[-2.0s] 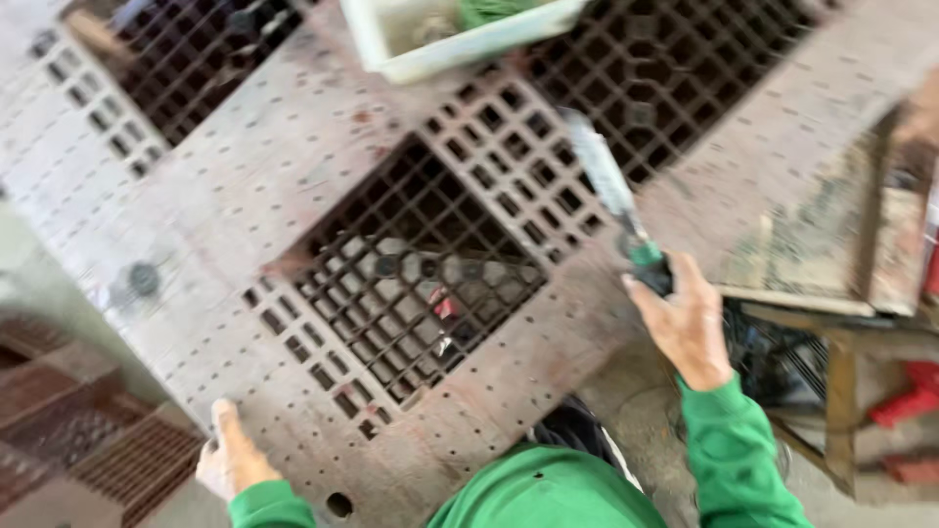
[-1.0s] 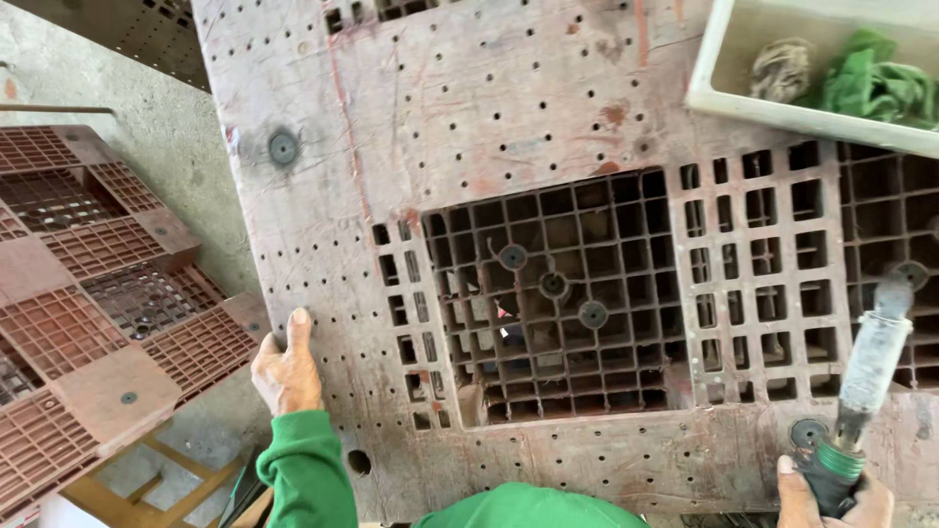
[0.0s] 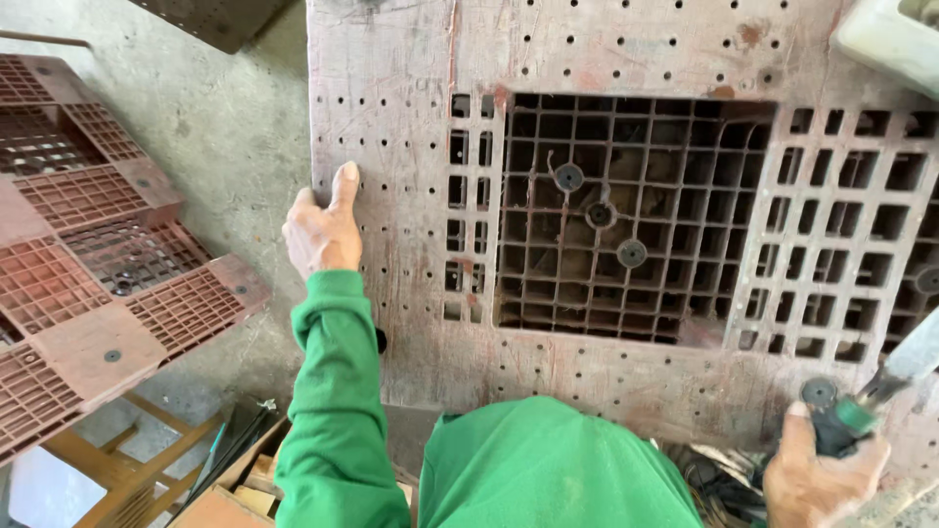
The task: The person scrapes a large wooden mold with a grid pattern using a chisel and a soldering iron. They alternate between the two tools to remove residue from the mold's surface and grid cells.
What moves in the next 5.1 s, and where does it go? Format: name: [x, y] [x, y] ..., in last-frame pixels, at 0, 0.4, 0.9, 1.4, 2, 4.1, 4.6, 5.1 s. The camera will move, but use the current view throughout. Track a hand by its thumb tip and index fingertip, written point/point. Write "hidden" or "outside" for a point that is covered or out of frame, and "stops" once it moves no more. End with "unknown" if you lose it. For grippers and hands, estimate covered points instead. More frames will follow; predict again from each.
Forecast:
soldering iron with green and black handle: [885, 384] [885, 357] [837, 350] [860, 340] [865, 323] outside stops
large perforated grid pallet mold: [660, 132] [853, 176] stops
left hand: [346, 156]/[324, 192] [352, 221]/[305, 210] [729, 279]/[679, 309] [739, 272]/[685, 309] [727, 269]/[697, 285] unknown
right hand: [795, 415]/[822, 425] [793, 403]/[822, 398] [770, 406]/[794, 395] [782, 403]/[805, 387] [783, 389]/[804, 370] outside outside outside

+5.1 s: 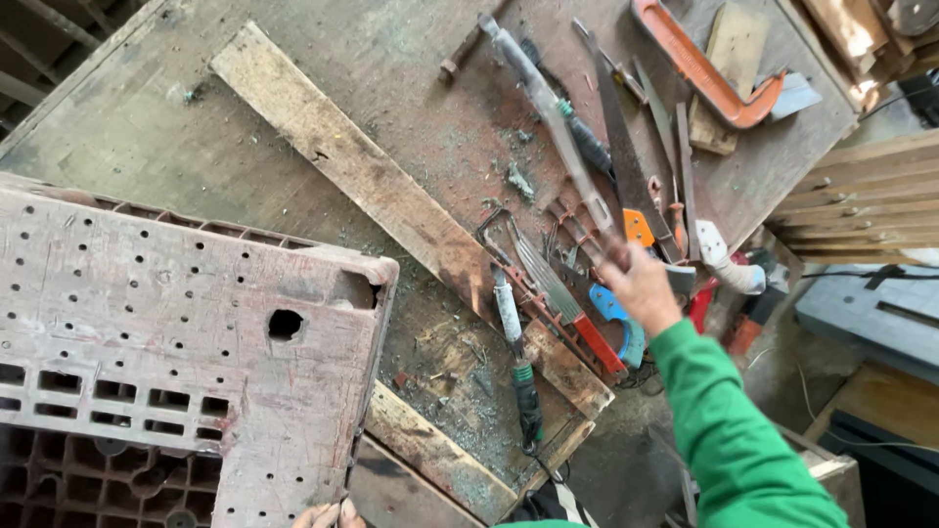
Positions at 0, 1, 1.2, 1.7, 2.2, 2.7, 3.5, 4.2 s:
long curved blade with brown handle: [560, 144] [543, 255] [543, 255] [533, 234] [373, 429] outside outside outside
left hand: [343, 499]/[332, 506] [338, 502]/[329, 513] [344, 506]/[334, 515] [339, 505]/[324, 517] [285, 515]/[280, 493] outside outside outside
right hand: [597, 260]/[613, 258] [663, 253]/[667, 235] [622, 240]/[623, 233] [583, 285]/[593, 264] [486, 512]/[474, 489] outside outside outside

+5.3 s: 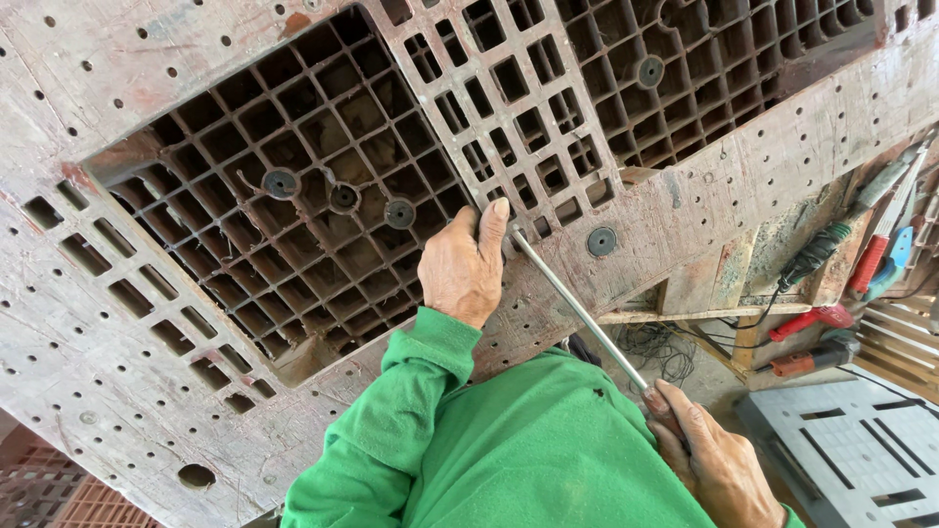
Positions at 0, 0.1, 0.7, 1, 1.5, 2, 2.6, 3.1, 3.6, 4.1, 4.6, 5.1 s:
long curved blade with brown handle: [594, 326] [595, 326] [592, 327] [590, 327] [594, 338] [630, 356] [576, 341] [598, 345] [564, 324] [587, 335] [556, 313] [567, 308]
left hand: [501, 205]/[483, 242] [505, 209]/[481, 248] [502, 212]/[479, 252] [501, 214]/[478, 251] [494, 215]/[476, 245] [456, 191]/[467, 190] [459, 193]/[467, 199] [448, 194]/[456, 194] [451, 189]/[458, 180] [450, 190]/[457, 184] [450, 178]/[458, 180] [447, 165]/[453, 167]
right hand: [653, 431]/[667, 382] [653, 429]/[667, 381] [649, 426]/[661, 378] [644, 423]/[657, 376] [665, 449]/[675, 398] [646, 443]/[660, 431] [622, 434]/[631, 416] [606, 423]/[617, 403] [606, 421]/[615, 404] [599, 417]/[609, 399] [601, 398]/[615, 391] [620, 395]/[625, 376]

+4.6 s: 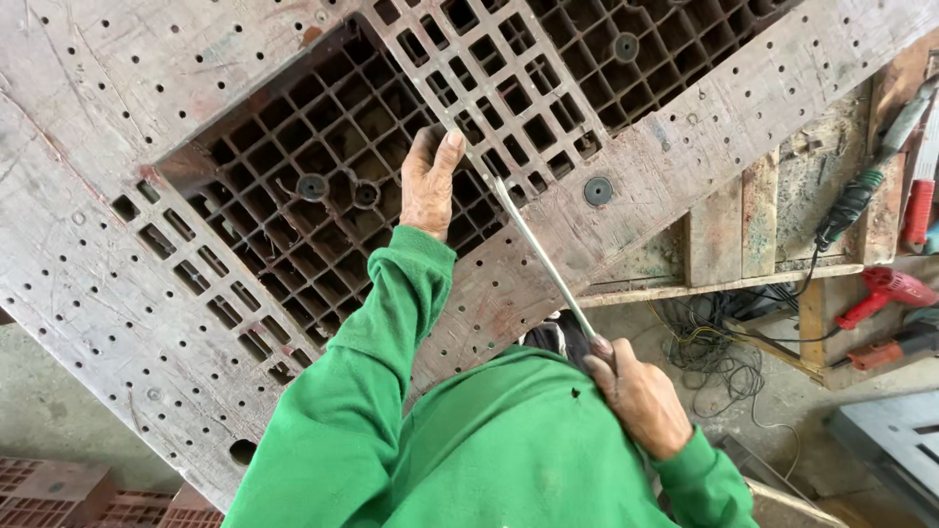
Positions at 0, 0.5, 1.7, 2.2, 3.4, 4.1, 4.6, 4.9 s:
soldering iron with green and black handle: [874, 173] [874, 173] [874, 173] [874, 173] [874, 173] [874, 173] outside outside
long curved blade with brown handle: [558, 279] [567, 272] [642, 209] [700, 259] [918, 276] outside stops
left hand: [458, 131]/[465, 141] [455, 121]/[461, 129] [498, 187]/[481, 205] [491, 198]/[467, 206] [831, 373]/[817, 347] [871, 335]/[851, 316] [850, 305]/[825, 289] [849, 297]/[837, 283]
right hand: [601, 361]/[614, 356] [618, 356]/[624, 339] [707, 305]/[712, 283] [712, 330]/[712, 310] [837, 348]/[839, 334] [867, 298]/[866, 297] [800, 278]/[814, 279] [852, 290]/[870, 279]

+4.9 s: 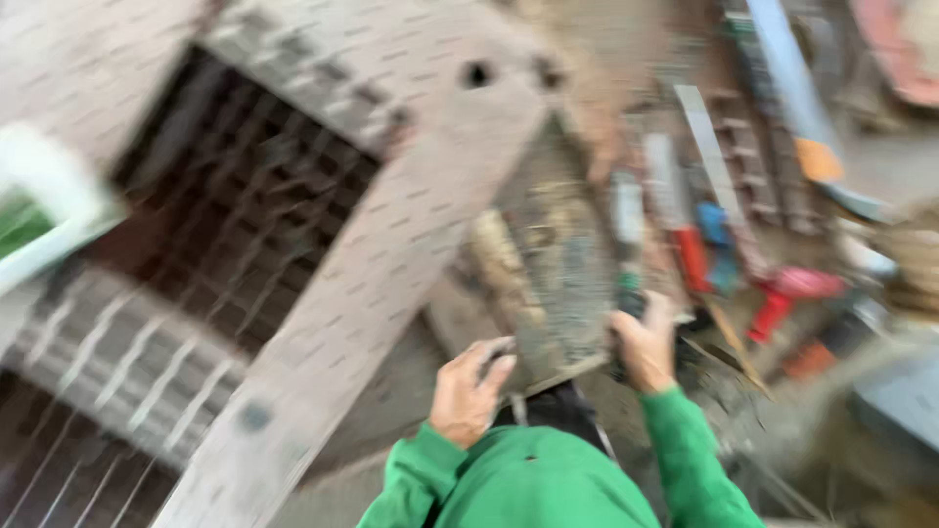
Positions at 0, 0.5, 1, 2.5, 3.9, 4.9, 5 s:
soldering iron with green and black handle: [628, 264] [486, 377] [393, 415] [365, 374] [292, 424] [327, 419] [321, 419]
left hand: [509, 357]/[509, 339] [194, 416]/[185, 402] [203, 347]/[162, 334] outside [225, 377]/[210, 369] [231, 379]/[222, 370] [229, 377]/[219, 369]
right hand: [617, 309]/[634, 289] [501, 438]/[504, 413] [426, 478]/[448, 440] [404, 428]/[420, 384] [344, 475]/[360, 431] [372, 473]/[389, 424] [368, 476]/[385, 426]

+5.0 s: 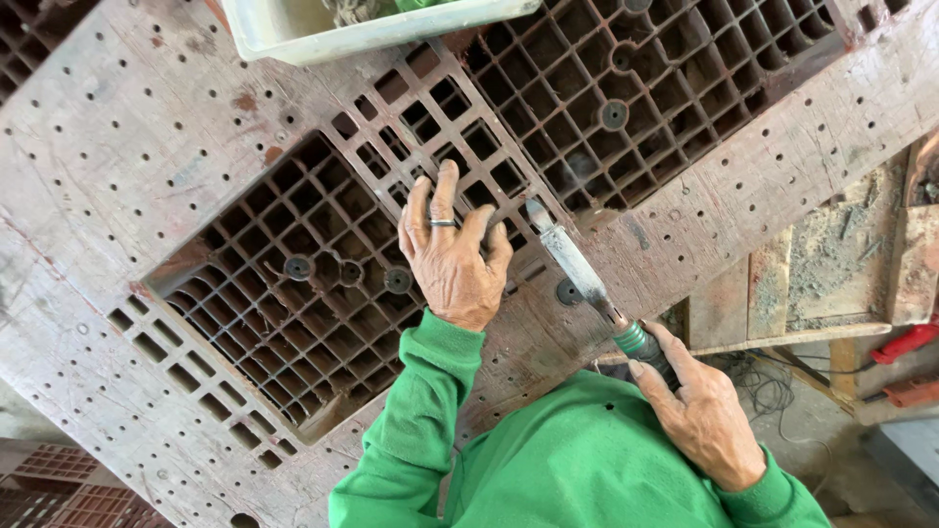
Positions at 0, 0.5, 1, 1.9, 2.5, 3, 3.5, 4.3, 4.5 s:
soldering iron with green and black handle: [602, 301] [595, 304] [595, 300] [582, 294] [606, 294] [590, 297] [582, 292] [570, 298] [569, 298]
left hand: [497, 229]/[486, 216] [482, 194]/[473, 179] [484, 186]/[480, 159] [472, 179]/[464, 157] [465, 168]/[460, 155] [462, 164]/[454, 151] stops
right hand: [639, 372]/[651, 326] [628, 361]/[643, 315] [627, 366]/[644, 318] [610, 358]/[628, 317] [637, 358]/[626, 352] [618, 340]/[612, 364] [611, 338]/[598, 329] [597, 348]/[579, 339] [596, 347]/[577, 333]

